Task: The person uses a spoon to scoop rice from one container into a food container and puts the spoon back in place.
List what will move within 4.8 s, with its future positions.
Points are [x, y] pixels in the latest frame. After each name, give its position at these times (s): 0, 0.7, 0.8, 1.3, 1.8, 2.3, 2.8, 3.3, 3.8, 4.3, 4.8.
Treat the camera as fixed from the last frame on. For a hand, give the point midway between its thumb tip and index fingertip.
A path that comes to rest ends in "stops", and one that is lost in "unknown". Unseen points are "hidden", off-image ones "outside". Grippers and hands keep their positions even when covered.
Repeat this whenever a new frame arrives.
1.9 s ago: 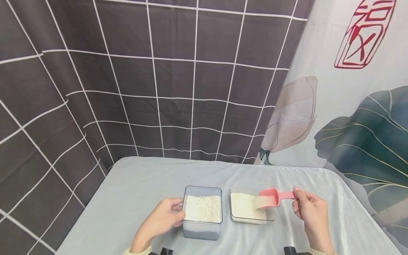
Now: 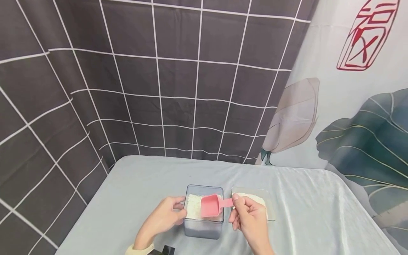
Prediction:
pink plastic scoop: [216, 205] [209, 210] [208, 209] [205, 209] [210, 204] [219, 198] [231, 193] [251, 189] [267, 190] [278, 195] [280, 196]
right hand: [237, 205] [223, 213] [223, 213] [227, 210] [234, 204] [243, 198] [260, 197] [279, 194] [295, 192] [304, 192] [303, 193]

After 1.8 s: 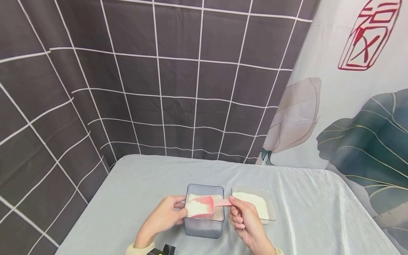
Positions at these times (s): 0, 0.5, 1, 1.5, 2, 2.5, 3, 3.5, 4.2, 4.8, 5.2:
pink plastic scoop: [210, 204] [219, 197] [232, 192] [252, 189] [267, 190] [279, 194] [281, 196] [268, 193] [234, 198] [216, 207] [208, 210]
right hand: [234, 204] [244, 198] [260, 196] [280, 194] [295, 192] [305, 192] [303, 193] [293, 190] [260, 197] [232, 207] [224, 213]

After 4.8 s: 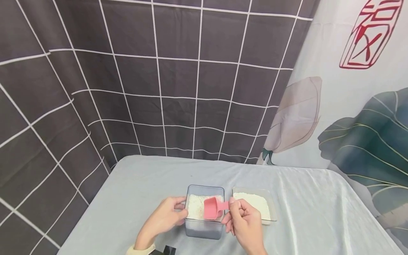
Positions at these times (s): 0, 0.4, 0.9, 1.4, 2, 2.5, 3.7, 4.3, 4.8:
pink plastic scoop: [216, 208] [209, 211] [205, 211] [206, 209] [212, 204] [219, 201] [265, 188] [268, 193] [268, 196]
right hand: [233, 208] [225, 213] [222, 214] [233, 213] [240, 206] [245, 201] [295, 193] [296, 194] [288, 193]

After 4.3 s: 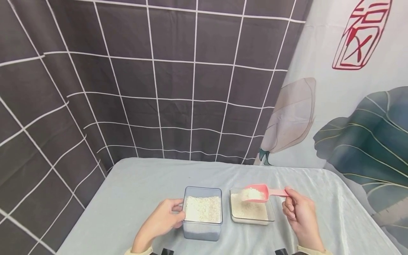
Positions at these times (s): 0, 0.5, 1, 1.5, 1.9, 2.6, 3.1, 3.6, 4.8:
pink plastic scoop: [265, 193] [265, 196] [256, 194] [235, 196] [219, 202] [211, 210] [205, 213] [201, 211] [211, 204]
right hand: [292, 193] [284, 192] [281, 195] [263, 200] [242, 207] [226, 214] [218, 219] [224, 216] [239, 205]

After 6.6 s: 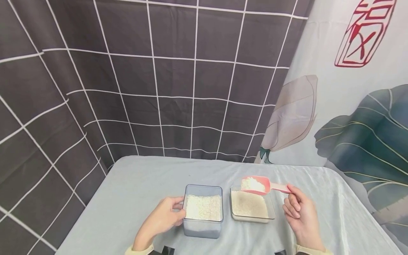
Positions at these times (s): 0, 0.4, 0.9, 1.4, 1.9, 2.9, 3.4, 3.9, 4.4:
pink plastic scoop: [266, 186] [270, 188] [270, 193] [272, 193] [245, 191] [213, 209] [206, 212] [203, 210] [207, 207]
right hand: [295, 190] [300, 193] [291, 190] [294, 189] [271, 190] [228, 212] [222, 218] [227, 215] [234, 211]

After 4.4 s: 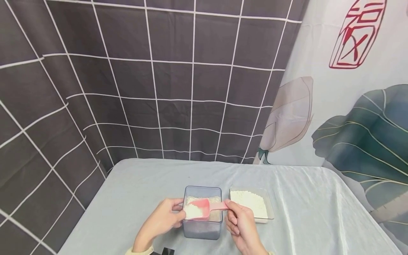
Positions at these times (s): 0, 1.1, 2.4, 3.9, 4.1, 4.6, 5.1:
pink plastic scoop: [206, 208] [217, 201] [278, 193] [264, 190] [249, 192] [220, 202] [205, 212]
right hand: [233, 211] [243, 201] [304, 192] [291, 191] [280, 195] [243, 203] [222, 214]

